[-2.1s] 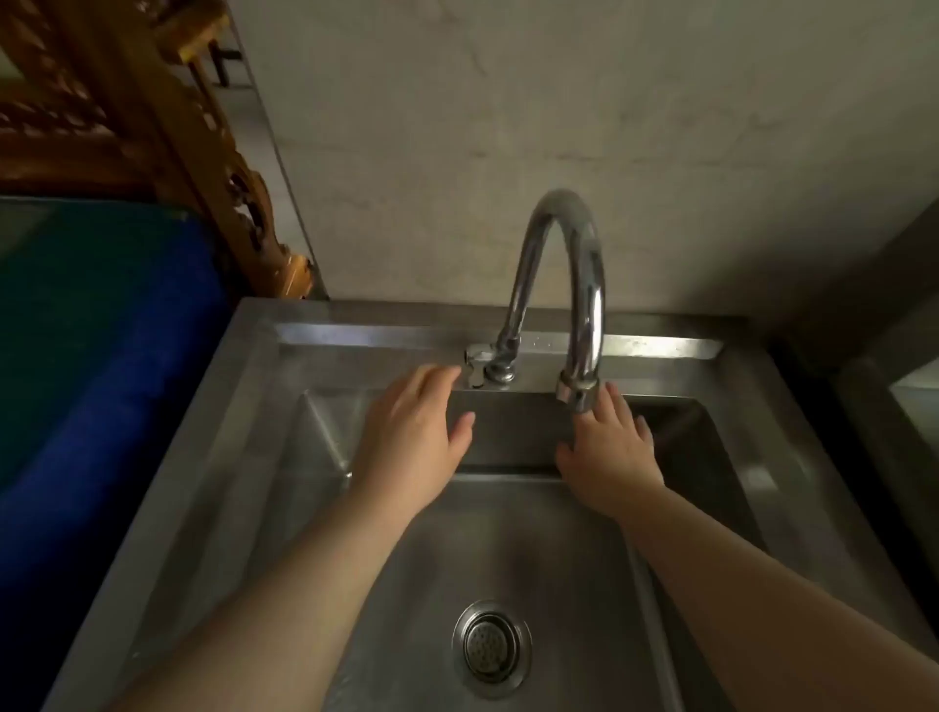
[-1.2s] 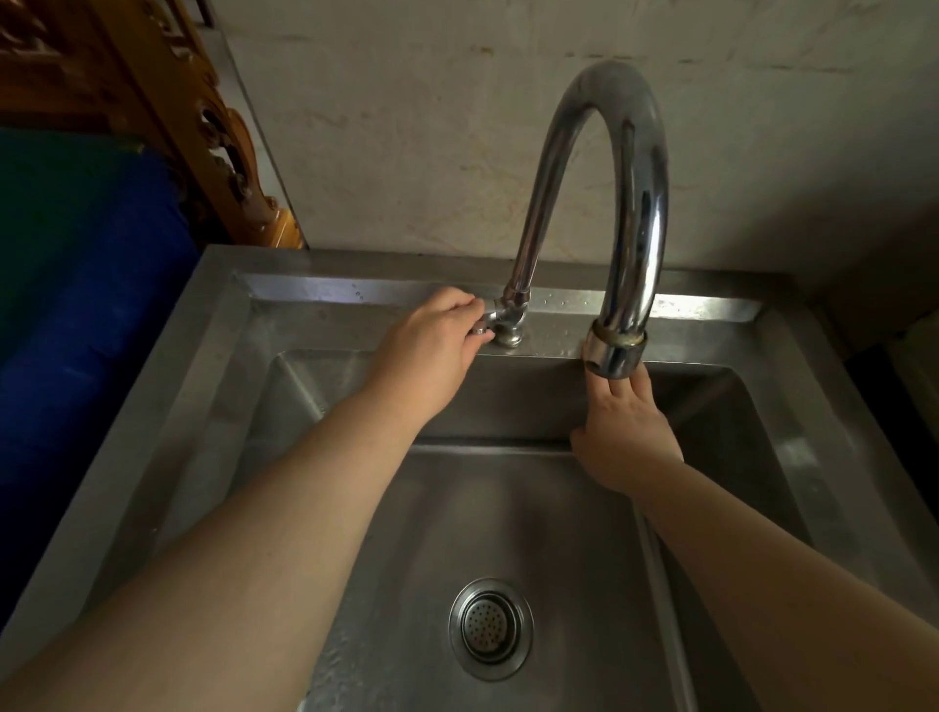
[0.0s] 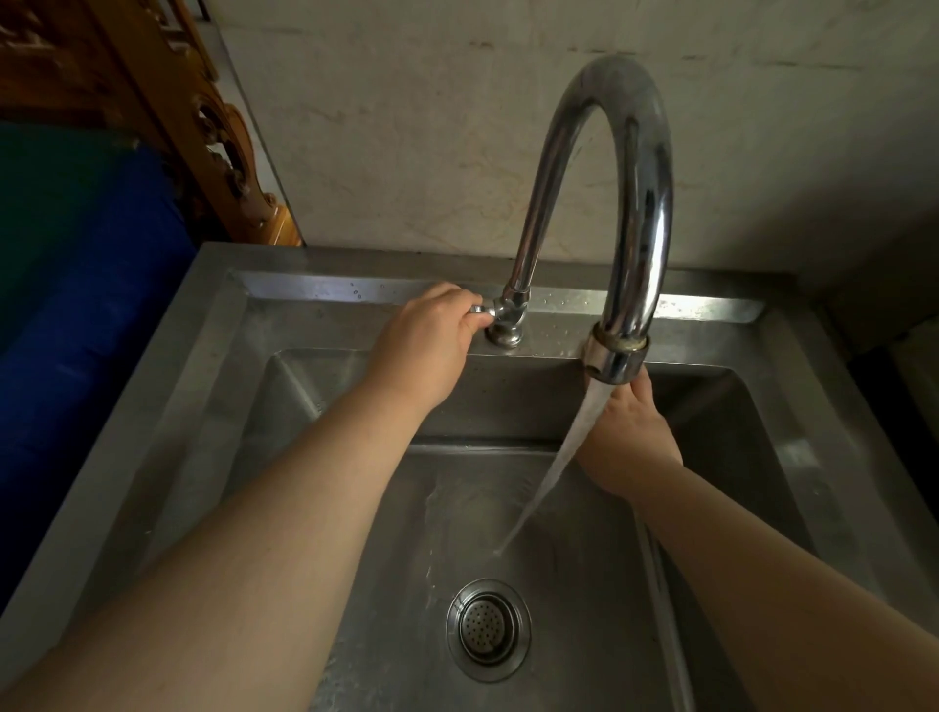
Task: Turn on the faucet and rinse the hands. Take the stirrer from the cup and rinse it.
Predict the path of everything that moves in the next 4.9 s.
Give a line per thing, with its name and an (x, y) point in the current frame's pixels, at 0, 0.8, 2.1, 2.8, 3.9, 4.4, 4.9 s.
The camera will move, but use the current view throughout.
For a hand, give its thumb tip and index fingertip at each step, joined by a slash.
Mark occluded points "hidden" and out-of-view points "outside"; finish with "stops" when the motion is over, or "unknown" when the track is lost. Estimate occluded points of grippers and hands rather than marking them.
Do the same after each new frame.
twisted metal stirrer with fork end: hidden hidden hidden hidden hidden outside (809, 631)
left hand: (482, 310)/(474, 301) (468, 386)/(431, 318) unknown
right hand: (578, 423)/(584, 360) (627, 481)/(649, 404) unknown

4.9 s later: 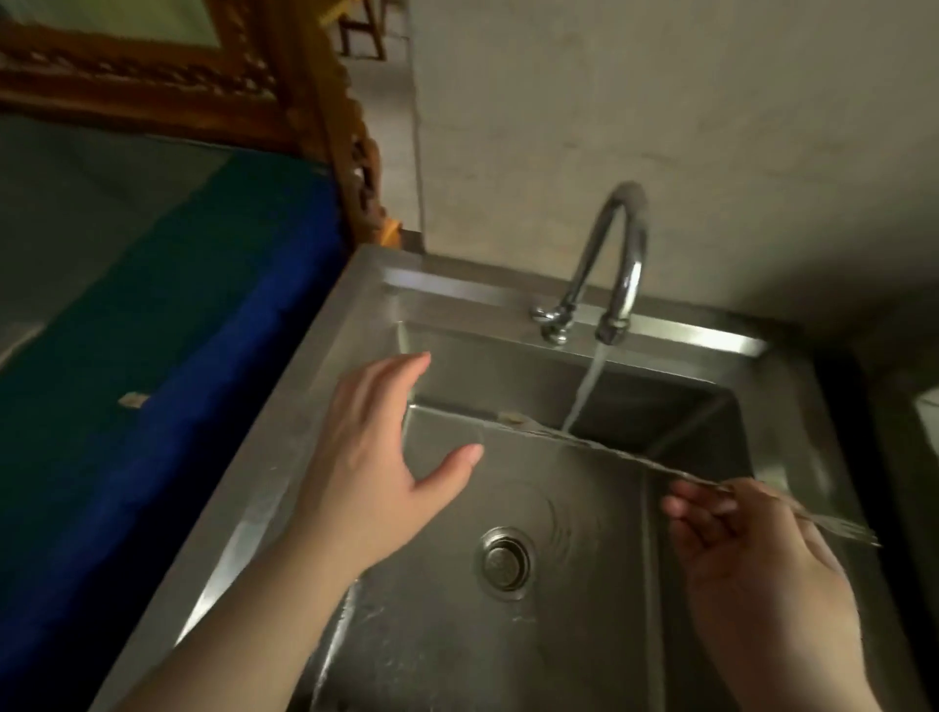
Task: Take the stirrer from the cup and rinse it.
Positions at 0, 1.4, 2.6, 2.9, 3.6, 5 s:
twisted metal stirrer with fork end: (687, 476) (622, 390) (563, 451) (564, 432) (552, 479) (555, 512)
left hand: (477, 449)/(430, 355) (531, 435)/(541, 438) (560, 481)/(569, 494) (545, 502)/(560, 512) (532, 543)/(544, 555) (574, 406)/(585, 415)
right hand: (735, 486)/(729, 480) (643, 373)/(628, 382) (566, 432)/(558, 442) (561, 437)/(555, 443) (567, 429)/(559, 433) (541, 600)/(540, 605)

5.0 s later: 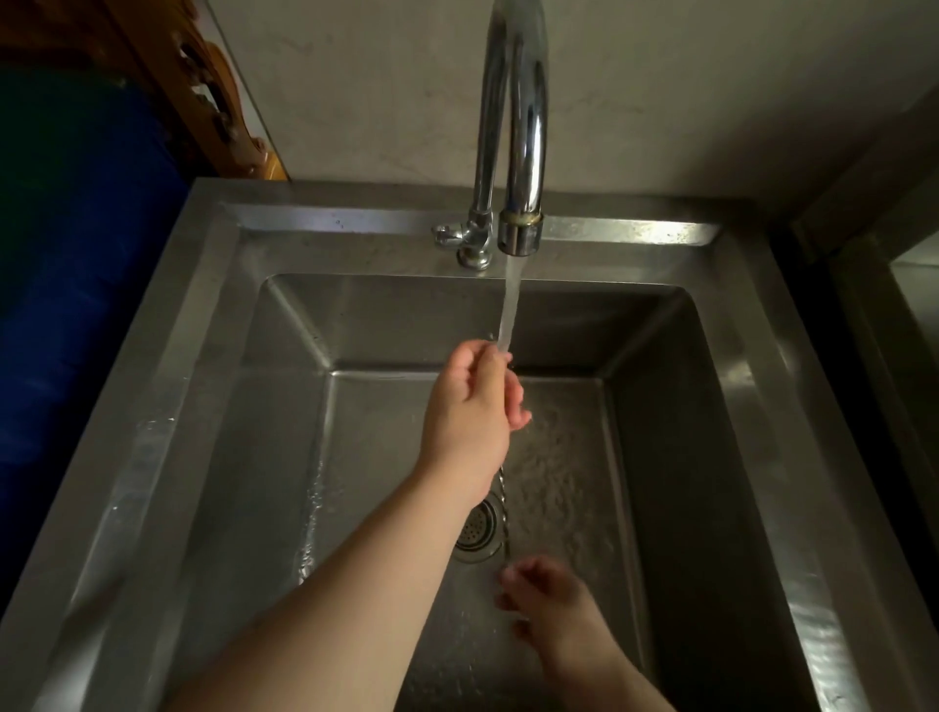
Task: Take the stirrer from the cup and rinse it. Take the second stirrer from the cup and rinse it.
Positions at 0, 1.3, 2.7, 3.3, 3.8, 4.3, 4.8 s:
twisted metal stirrer with fork end: (500, 477) (526, 502) hidden hidden hidden hidden (513, 500)
twisted metal stirrer with fork end: hidden hidden hidden outside hidden outside (442, 480)
left hand: (501, 347)/(516, 356) (453, 403)/(464, 384) unknown
right hand: (503, 572)/(503, 579) (538, 546)/(536, 543) outside outside unknown

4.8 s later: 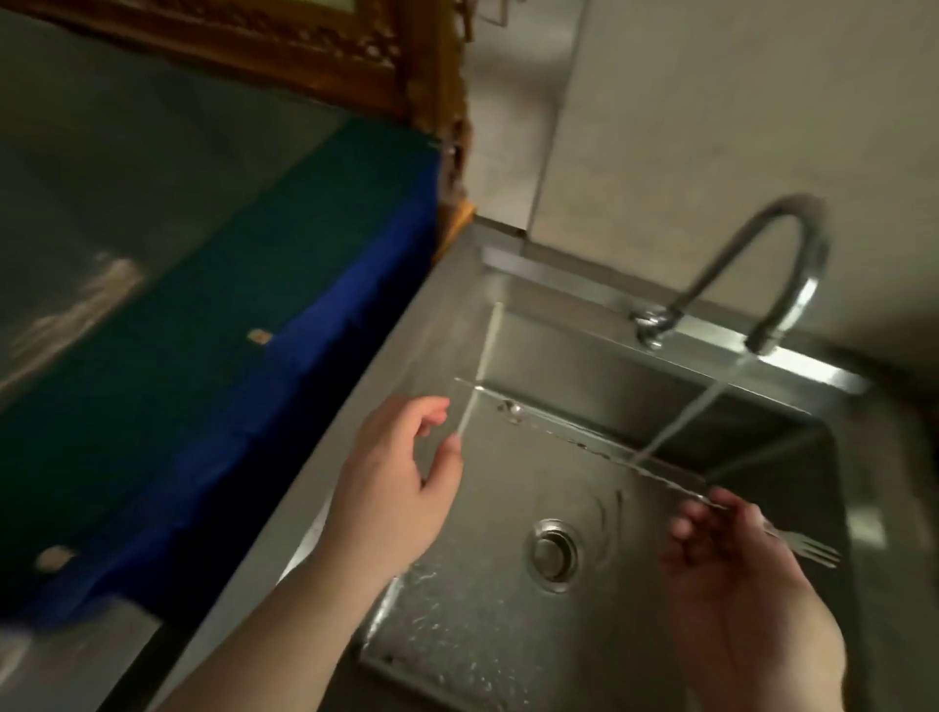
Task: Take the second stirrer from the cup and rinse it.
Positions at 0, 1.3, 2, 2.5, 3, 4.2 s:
twisted metal stirrer with fork end: (663, 482) (684, 501) (687, 403) (671, 410) (606, 382) (655, 474)
left hand: (451, 440)/(447, 409) (681, 410)/(707, 401) (704, 354)/(734, 346) (674, 313)/(698, 299) (540, 334)/(542, 315) (609, 554)/(623, 565)
right hand: (741, 501)/(711, 492) (681, 557)/(675, 545) (696, 397)/(680, 405) (681, 443)/(664, 442) (705, 424)/(700, 426) (692, 407)/(692, 403)

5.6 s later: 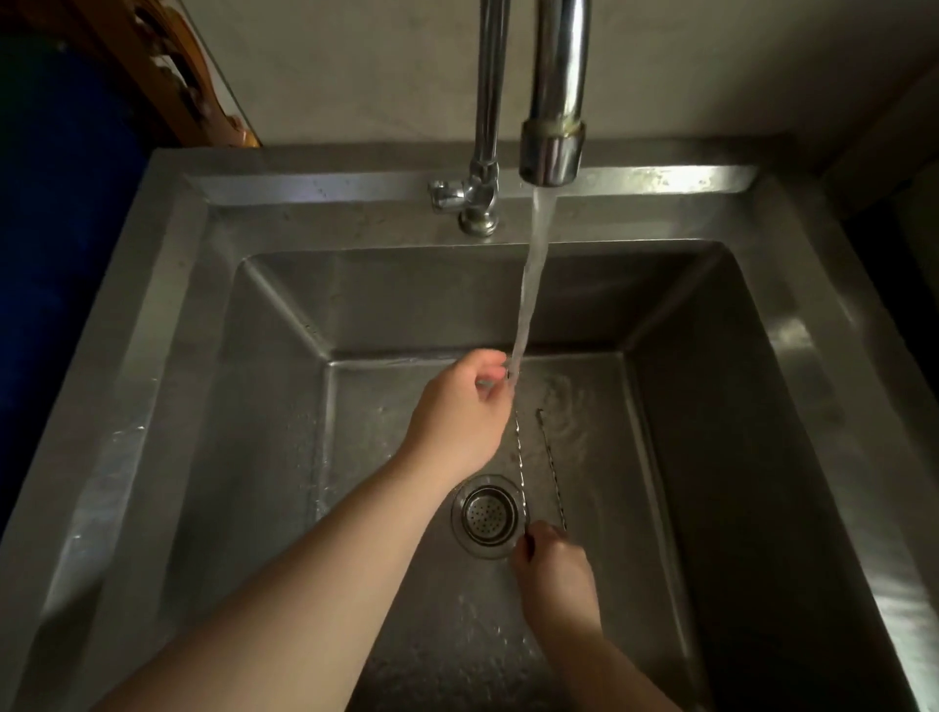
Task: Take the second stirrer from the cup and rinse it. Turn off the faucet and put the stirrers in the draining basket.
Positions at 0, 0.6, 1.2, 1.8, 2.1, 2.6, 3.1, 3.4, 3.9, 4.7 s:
left hand: (510, 375)/(509, 360) (448, 259)/(447, 233) (432, 186)/(438, 168) (435, 208)/(442, 202) (434, 231)/(442, 220) (435, 234)/(443, 221) (468, 346)/(452, 312) (496, 464)/(490, 458) (520, 512)/(518, 516) (508, 510)/(513, 518)
right hand: (522, 537)/(524, 551) (528, 545)/(530, 522) (520, 547)/(528, 517) (522, 546)/(525, 523) (529, 547)/(527, 525) (524, 545)/(528, 523) (525, 540)/(527, 532) (549, 528)/(541, 525) (567, 517)/(564, 523) (560, 514)/(562, 521)

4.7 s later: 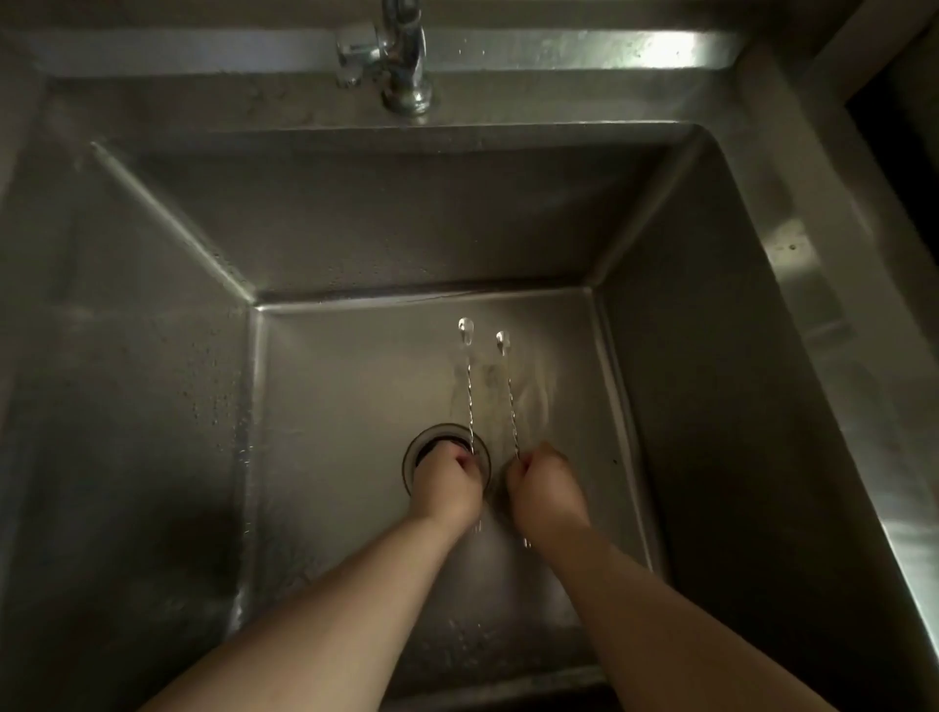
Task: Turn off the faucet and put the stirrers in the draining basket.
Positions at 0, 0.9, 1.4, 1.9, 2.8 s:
twisted metal stirrer with fork end: (515, 437) hidden hidden hidden outside
twisted metal stirrer with fork end: (471, 426) hidden hidden hidden outside

